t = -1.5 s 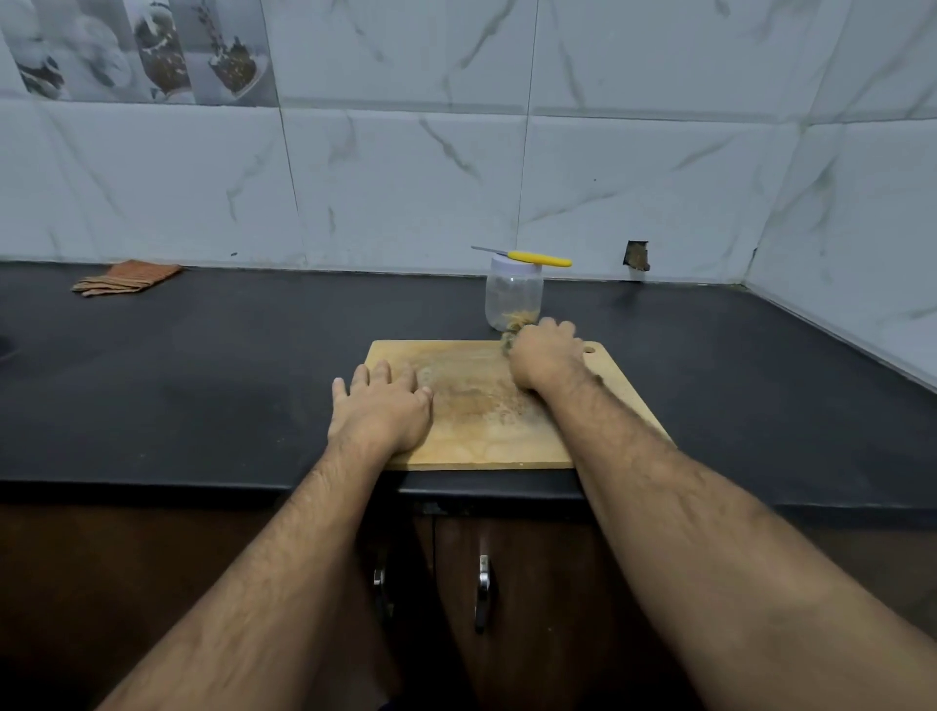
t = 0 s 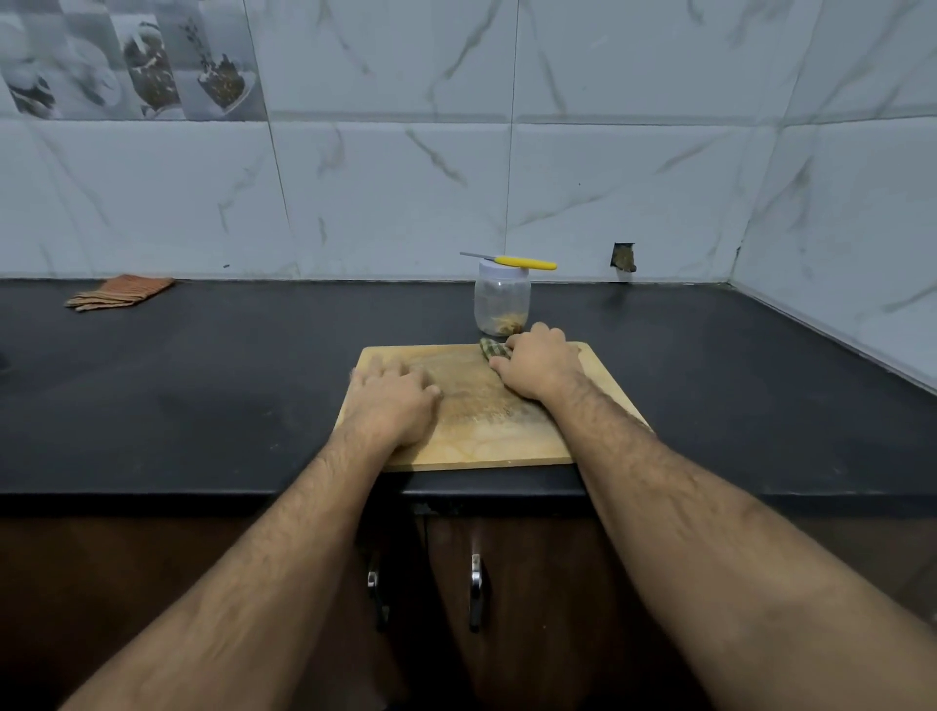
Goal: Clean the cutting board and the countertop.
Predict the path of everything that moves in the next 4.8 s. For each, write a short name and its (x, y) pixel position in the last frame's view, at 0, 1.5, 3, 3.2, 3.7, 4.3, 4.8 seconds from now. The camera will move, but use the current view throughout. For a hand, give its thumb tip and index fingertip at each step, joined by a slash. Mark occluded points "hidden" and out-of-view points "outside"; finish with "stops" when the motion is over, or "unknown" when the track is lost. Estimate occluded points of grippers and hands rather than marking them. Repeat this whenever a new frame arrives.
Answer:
green checkered cloth: (499, 352) (520, 388) (412, 383) (393, 430) (485, 434) (645, 447) (635, 439)
left hand: (432, 381)/(423, 373) (480, 370)/(479, 374) (370, 336)/(395, 352) (360, 329)/(389, 349) (419, 363)/(413, 369) (382, 377)/(361, 382) (379, 385)/(347, 398)
right hand: (495, 353)/(510, 350) (530, 388)/(522, 385) (424, 380)/(421, 383) (407, 423)/(393, 415) (478, 413)/(458, 412) (590, 368)/(629, 399) (589, 395)/(616, 399)

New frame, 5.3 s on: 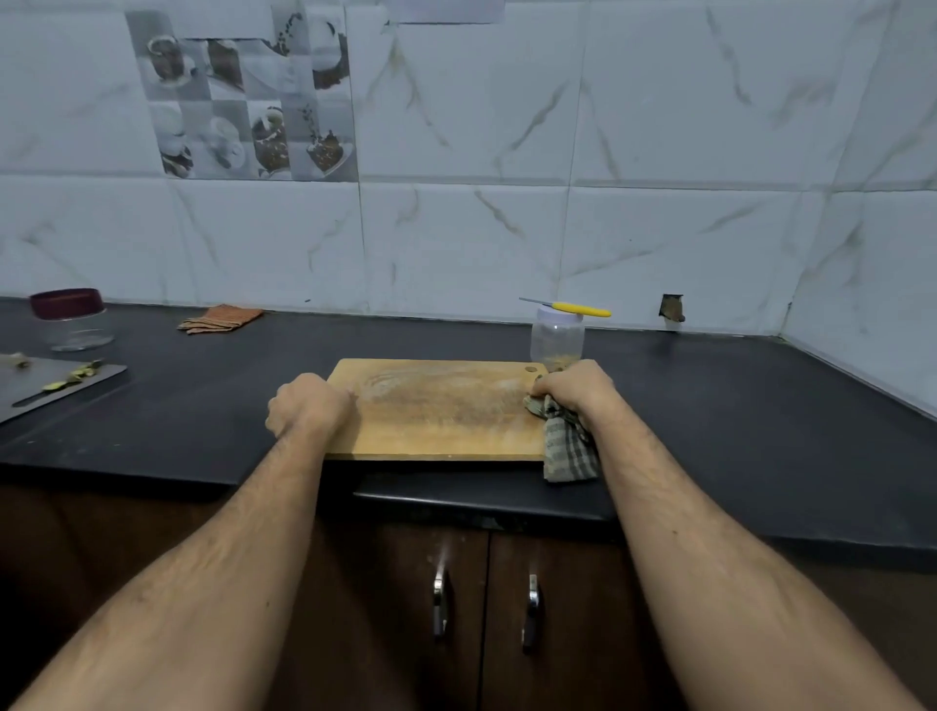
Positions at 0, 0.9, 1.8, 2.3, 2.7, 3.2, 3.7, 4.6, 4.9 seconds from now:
wooden cutting board: (444, 408) (353, 406) (336, 409) stops
green checkered cloth: (565, 437) (487, 413) (494, 430) (531, 442) (536, 422) (571, 402) (497, 381) (557, 388) (679, 405)
left hand: (350, 388)/(317, 403) (306, 386)/(282, 384) (456, 407)/(465, 409) (455, 404)/(464, 403) (477, 408)/(481, 406) (471, 403)/(475, 412) (473, 396)/(475, 406) (521, 389)/(521, 386) (563, 391)/(561, 381)
right hand: (527, 390)/(547, 394) (464, 366)/(479, 377) (484, 457)/(489, 437) (529, 461)/(524, 448) (545, 432)/(534, 425) (573, 419)/(567, 411) (498, 389)/(497, 381) (553, 395)/(553, 382) (687, 409)/(681, 405)

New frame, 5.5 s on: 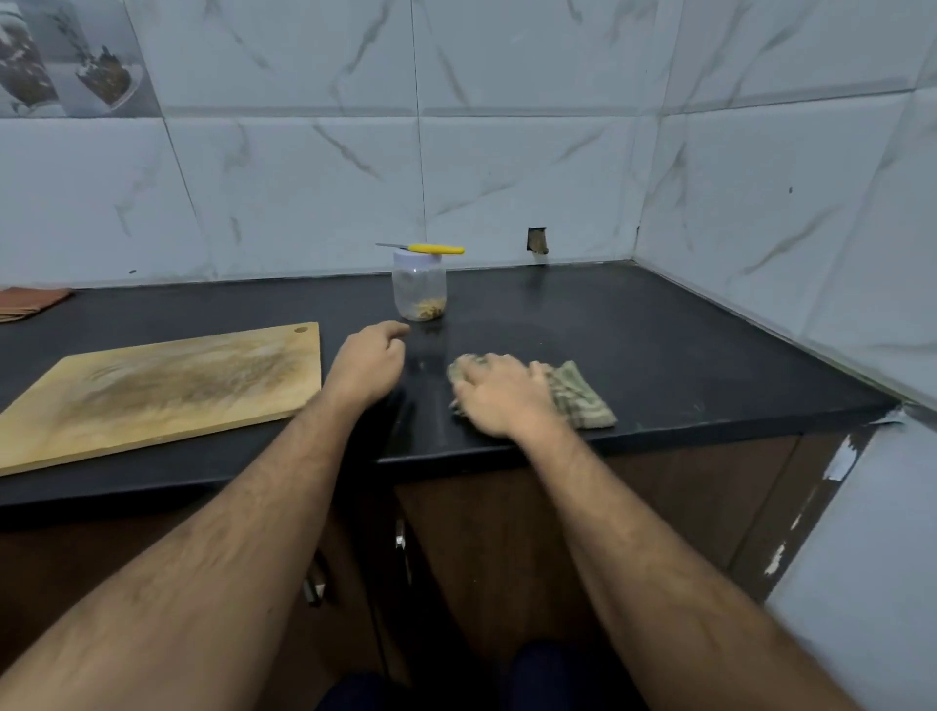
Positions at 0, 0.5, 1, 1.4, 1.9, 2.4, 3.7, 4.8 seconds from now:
green checkered cloth: (556, 393) (467, 361) (600, 397) (493, 398) (502, 329) (550, 322) (553, 302) (648, 341)
left hand: (387, 343)/(401, 325) (416, 345)/(430, 324) (444, 360)/(458, 342) (444, 353)/(456, 336) (443, 321)/(455, 329) (479, 322)/(485, 325) (521, 292)/(511, 312) (541, 325)/(535, 334)
right hand: (460, 379)/(461, 366) (470, 357)/(472, 352) (571, 377)/(569, 376) (477, 384)/(478, 363) (460, 324)/(463, 309) (550, 320)/(560, 306) (547, 301)/(557, 289) (665, 274)/(634, 314)

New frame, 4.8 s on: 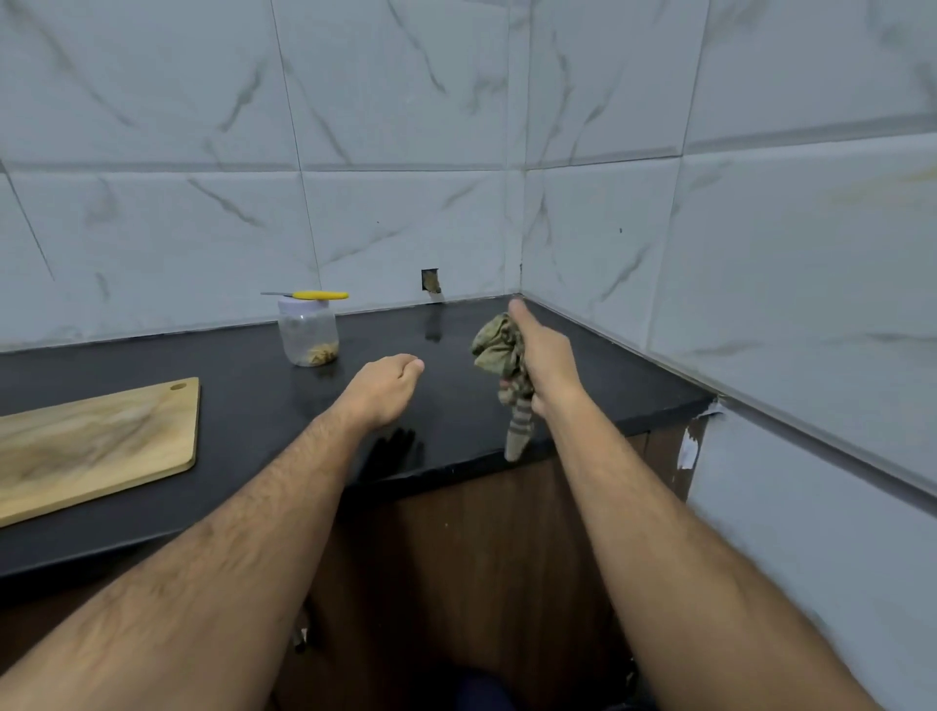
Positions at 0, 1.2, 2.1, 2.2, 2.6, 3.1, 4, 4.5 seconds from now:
green checkered cloth: (505, 364) (416, 324) (534, 364) (543, 377) (539, 379) (519, 329) (568, 368) (462, 412)
left hand: (415, 358)/(415, 367) (416, 322)/(418, 334) (509, 360)/(491, 380) (516, 366)/(498, 377) (511, 365)/(497, 375) (509, 323)/(500, 342) (517, 347)/(509, 359) (434, 359)/(429, 375)
right hand: (510, 305)/(491, 342) (423, 347)/(411, 321) (522, 377)/(538, 369) (534, 389)/(546, 384) (531, 387)/(537, 373) (515, 338)/(521, 327) (564, 374)/(577, 369) (454, 424)/(471, 416)

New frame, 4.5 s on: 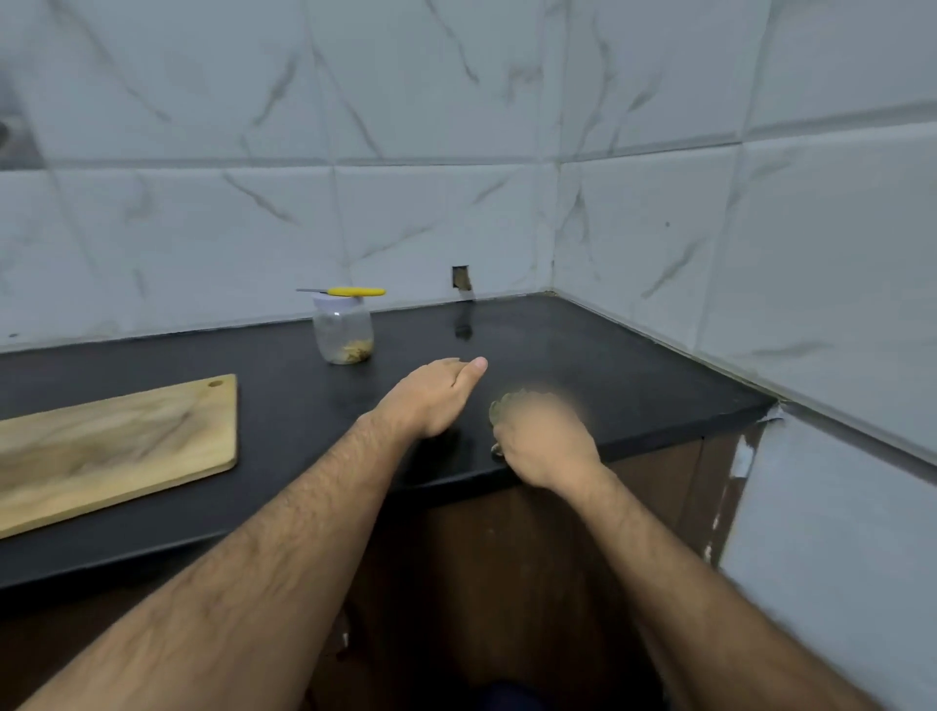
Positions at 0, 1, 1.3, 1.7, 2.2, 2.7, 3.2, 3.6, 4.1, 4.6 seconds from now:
green checkered cloth: (505, 413) (315, 527) (373, 396) (376, 388) (382, 368) (419, 373) (429, 339) (432, 302) (419, 311) (416, 309)
left hand: (480, 358)/(471, 374) (274, 384)/(281, 410) (314, 346)/(361, 407) (355, 365)/(367, 354) (367, 345)/(377, 334) (403, 353)/(402, 350) (389, 332)/(401, 335) (409, 321)/(407, 321) (416, 328)/(414, 334) (423, 340)/(416, 343)
right hand: (498, 426)/(513, 418) (324, 503)/(334, 519) (377, 384)/(375, 343) (363, 370)/(410, 354) (401, 344)/(391, 358) (417, 325)/(413, 347) (428, 336)/(430, 343) (435, 304)/(435, 307) (433, 306)/(446, 301) (428, 322)/(430, 317)

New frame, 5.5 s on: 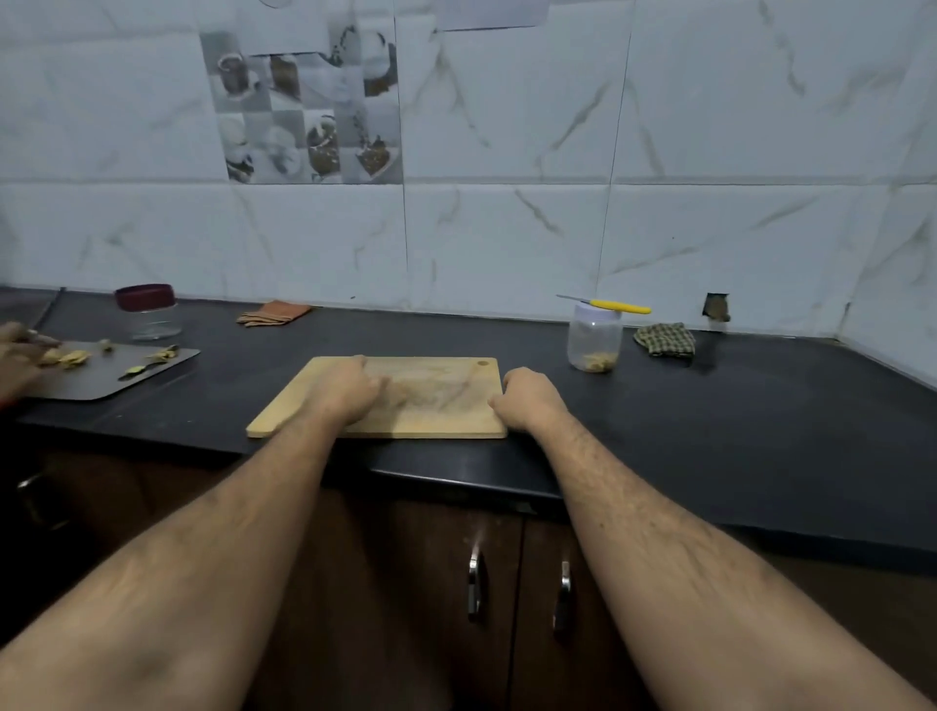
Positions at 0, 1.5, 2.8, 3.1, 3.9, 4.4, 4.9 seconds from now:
wooden cutting board: (392, 396) (632, 404) (652, 429) stops
clear plastic jar with pale lid: (594, 337) (594, 337) (594, 337) (594, 337) (598, 337) (644, 346) (642, 361)
yellow-handled knife: (608, 305) (608, 305) (608, 305) (608, 305) (612, 305) (660, 300) (667, 318)
left hand: (380, 374)/(359, 364) (518, 401)/(503, 398) (578, 404)/(560, 398) (598, 370)/(575, 361) (583, 342)/(580, 328) (625, 345)/(615, 332) (627, 361)/(611, 348)
right hand: (502, 399)/(503, 401) (796, 424)/(794, 442) (775, 426)/(779, 413) (683, 398)/(686, 377) (589, 347)/(608, 329) (658, 349)/(667, 323) (661, 371)/(647, 347)

